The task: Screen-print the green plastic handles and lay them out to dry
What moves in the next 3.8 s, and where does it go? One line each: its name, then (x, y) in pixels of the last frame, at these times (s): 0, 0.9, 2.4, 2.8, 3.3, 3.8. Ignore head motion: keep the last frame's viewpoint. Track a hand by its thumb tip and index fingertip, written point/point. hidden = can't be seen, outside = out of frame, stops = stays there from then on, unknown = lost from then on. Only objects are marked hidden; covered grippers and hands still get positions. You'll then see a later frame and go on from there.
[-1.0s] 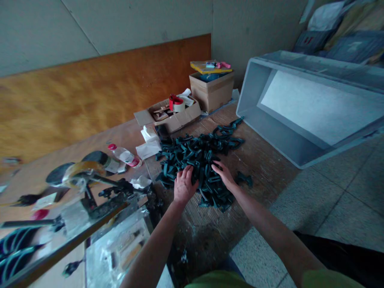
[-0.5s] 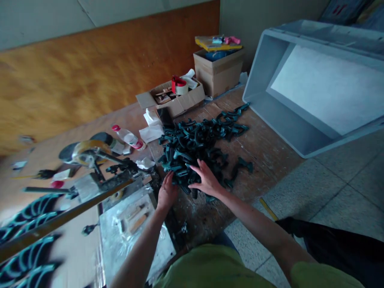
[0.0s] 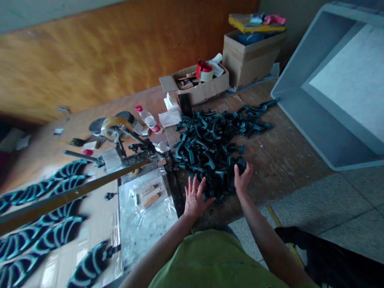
yellow-edged printing screen frame: (72, 194) (72, 194) (96, 228) (139, 219) (139, 220) (133, 224)
small ink squeegee: hidden hidden (126, 161) (137, 171) (145, 194) (130, 179)
left hand: (212, 198)/(204, 178) (173, 221)/(171, 210) outside/(28, 248) (95, 250)/(104, 233) (96, 250)/(108, 234) (85, 257)/(97, 238)

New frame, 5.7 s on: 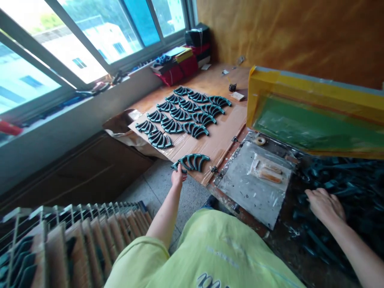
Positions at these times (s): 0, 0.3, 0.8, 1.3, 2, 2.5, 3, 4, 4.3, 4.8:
yellow-edged printing screen frame: (315, 116) (315, 116) (315, 116) (315, 116) (315, 116) (264, 170) (251, 176) (279, 165) (338, 113) (351, 109)
small ink squeegee: hidden hidden hidden hidden hidden (288, 134) (273, 156) (289, 135) stops
nested bunch of green handles: (194, 162) (194, 162) (193, 159) (188, 142) stops
green plastic handle: hidden (309, 196) (319, 198) (311, 192) (265, 166) hidden hidden hidden (269, 169) (233, 168)
left hand: (180, 164)/(185, 171) (183, 160)/(182, 168) (205, 165)/(196, 161) (192, 152)/(188, 146) (223, 139)/(220, 133) (229, 136)/(233, 142) (229, 162)/(225, 155) (228, 130)/(236, 138) (242, 96)/(253, 106) (233, 165)/(230, 172)
right hand: (314, 199)/(306, 198) (311, 200)/(306, 197) (312, 196)/(318, 196) (303, 191)/(306, 187) (264, 171)/(263, 164) (307, 171)/(303, 165) (276, 162)/(273, 161) (312, 141)/(321, 130) (283, 172)/(290, 165) (273, 189)/(266, 182)

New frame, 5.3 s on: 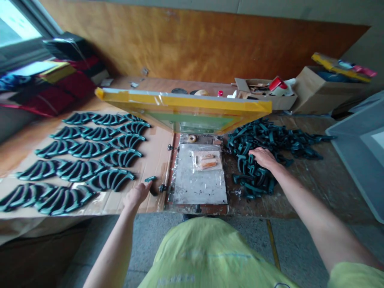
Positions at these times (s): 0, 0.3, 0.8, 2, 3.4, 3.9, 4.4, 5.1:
yellow-edged printing screen frame: (192, 111) (192, 111) (186, 173) (191, 175) (188, 112) (188, 112) (190, 159) (193, 173)
small ink squeegee: (203, 128) (203, 128) (203, 128) (205, 154) hidden hidden (203, 126) (206, 161)
green plastic handle: (252, 158) (205, 160) hidden hidden (136, 196) (136, 191) stops
green plastic handle: hidden hidden hidden hidden (247, 159) (203, 158) hidden hidden
left hand: (152, 180)/(147, 187) (143, 129)/(151, 131) (148, 161)/(159, 160) (165, 177)/(163, 172) (139, 195)/(141, 201) (145, 164)/(146, 173) (135, 144)/(154, 149) (166, 177)/(165, 172)
right hand: (252, 156)/(247, 156) (210, 163)/(209, 160) (220, 154)/(217, 151) (204, 156)/(200, 153) (250, 155)/(253, 161) (208, 162)/(203, 161) (223, 146)/(219, 142) (209, 161)/(206, 164)

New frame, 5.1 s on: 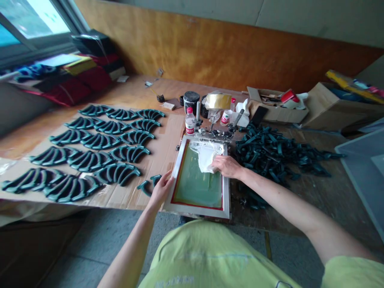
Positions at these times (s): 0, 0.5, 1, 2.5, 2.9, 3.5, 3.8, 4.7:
yellow-edged printing screen frame: (200, 177) (199, 178) (211, 134) (210, 117) (202, 172) (199, 177) (199, 177) (211, 119)
small ink squeegee: (214, 166) (213, 157) hidden hidden (213, 133) (212, 163) (211, 161) hidden
left hand: (174, 178)/(172, 172) (174, 176)/(171, 170) (158, 123)/(171, 128) (154, 118)/(167, 123) (162, 155)/(171, 157) (175, 178)/(172, 172) (175, 178)/(173, 172) (154, 115)/(170, 119)
right hand: (217, 166)/(214, 169) (212, 161)/(208, 158) (233, 149)/(233, 148) (215, 167)/(209, 165) (228, 163)/(224, 156) (217, 163)/(212, 165) (214, 162)/(211, 163) (217, 166)/(218, 158)

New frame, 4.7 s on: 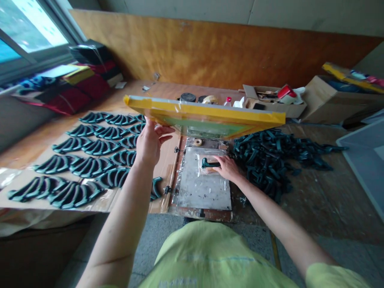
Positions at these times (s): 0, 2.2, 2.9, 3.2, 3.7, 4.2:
yellow-edged printing screen frame: (204, 119) (199, 164) (198, 176) (197, 178) (199, 166) (204, 118)
small ink squeegee: hidden (211, 131) (212, 166) (210, 168) (212, 131) hidden
green plastic handle: (209, 164) hidden (132, 200) stops
left hand: (148, 118)/(164, 121) (151, 150)/(165, 153) (173, 180)/(172, 175) (172, 180)/(171, 176) (153, 154)/(164, 155) (169, 141)/(176, 144)
right hand: (216, 166)/(216, 157) (226, 155)/(224, 152) (216, 166)/(212, 168) (213, 167)/(209, 167) (226, 132)/(228, 126) (216, 166)/(215, 165)

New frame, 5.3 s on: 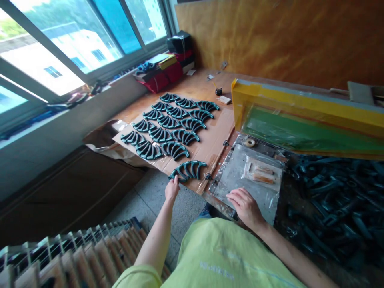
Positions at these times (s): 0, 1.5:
green plastic handle: (176, 177) (226, 175)
left hand: (177, 176)/(179, 185) (189, 168)/(188, 177)
right hand: (230, 198)/(225, 198) (225, 179)/(225, 179)

